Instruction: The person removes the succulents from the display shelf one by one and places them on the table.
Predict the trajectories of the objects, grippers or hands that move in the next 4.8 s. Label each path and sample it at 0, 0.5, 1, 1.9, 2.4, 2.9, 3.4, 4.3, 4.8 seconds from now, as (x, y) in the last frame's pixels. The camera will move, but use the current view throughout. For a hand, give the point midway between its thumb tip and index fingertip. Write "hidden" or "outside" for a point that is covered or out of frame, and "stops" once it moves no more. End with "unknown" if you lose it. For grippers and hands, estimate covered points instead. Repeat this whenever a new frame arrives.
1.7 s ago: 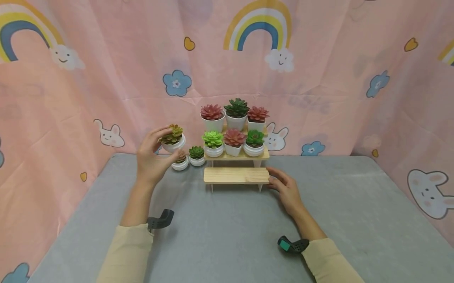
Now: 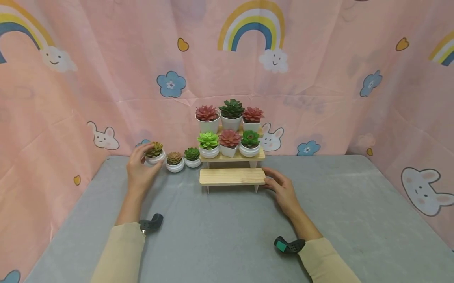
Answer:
yellow-green succulent in round white pot: (155, 154) (153, 155) (152, 159) (156, 162) stops
left hand: (166, 152) (164, 154) (163, 157) (166, 161) (162, 157) (166, 161) (166, 162) (165, 162) (165, 148)

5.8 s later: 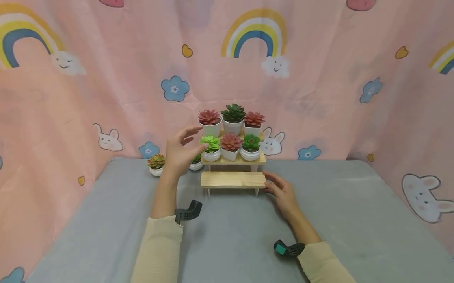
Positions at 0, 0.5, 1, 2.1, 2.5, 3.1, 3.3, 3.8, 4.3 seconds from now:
lime green succulent in round white pot: (211, 148) (211, 148) (211, 148) (211, 148) (212, 148) (211, 148) (210, 148) (191, 154) (185, 158)
left hand: (212, 136) (219, 142) (223, 146) (223, 146) (223, 147) (223, 147) (222, 147) (202, 153) (197, 157)

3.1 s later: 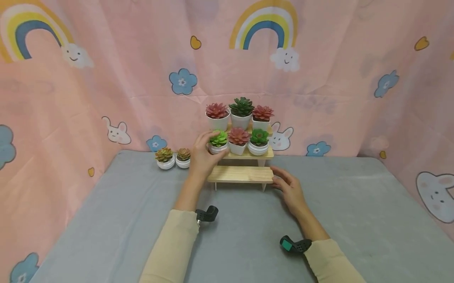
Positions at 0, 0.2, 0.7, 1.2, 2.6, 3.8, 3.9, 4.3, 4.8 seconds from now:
lime green succulent in round white pot: (219, 142) (217, 142) (197, 148) (191, 153) (197, 165) stops
left hand: (231, 141) (229, 142) (209, 148) (204, 151) (209, 164) stops

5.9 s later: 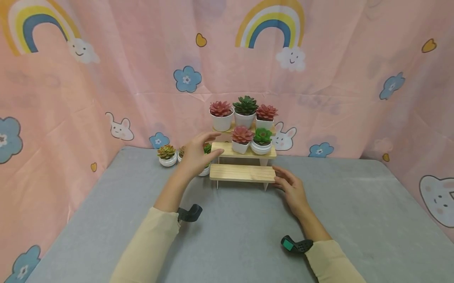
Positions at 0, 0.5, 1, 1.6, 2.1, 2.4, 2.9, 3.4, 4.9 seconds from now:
pink succulent in square white pot: (242, 139) (242, 139) (242, 139) (242, 140) (242, 141) (242, 141) (243, 141) (238, 143) (188, 150)
left hand: (229, 142) (242, 136) (246, 136) (247, 138) (254, 140) (254, 141) (254, 142) (250, 143) (201, 149)

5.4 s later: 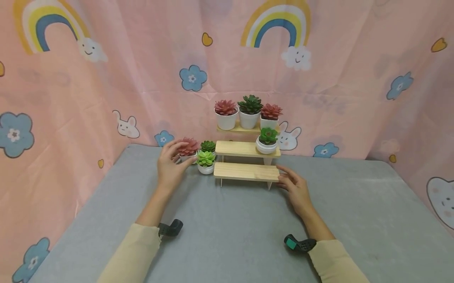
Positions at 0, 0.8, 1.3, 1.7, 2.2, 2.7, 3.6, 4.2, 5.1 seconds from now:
pink succulent in square white pot: (187, 151) (187, 159) (186, 163) (186, 165) stops
left hand: (200, 150) (198, 160) (198, 162) (198, 164) (198, 165) (199, 165) (196, 151) (216, 140) (254, 131)

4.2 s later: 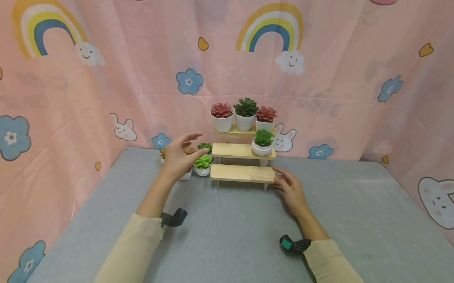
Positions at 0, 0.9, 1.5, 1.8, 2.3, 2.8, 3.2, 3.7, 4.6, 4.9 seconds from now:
green succulent in round ribbed white pot: (262, 142) (262, 142) (262, 142) (262, 142) (262, 144) (262, 142) (262, 142) (261, 144) (246, 148) (239, 150)
left hand: (212, 142) (249, 133) (266, 135) (271, 137) (274, 140) (274, 143) (275, 145) (273, 146) (258, 150) (251, 152)

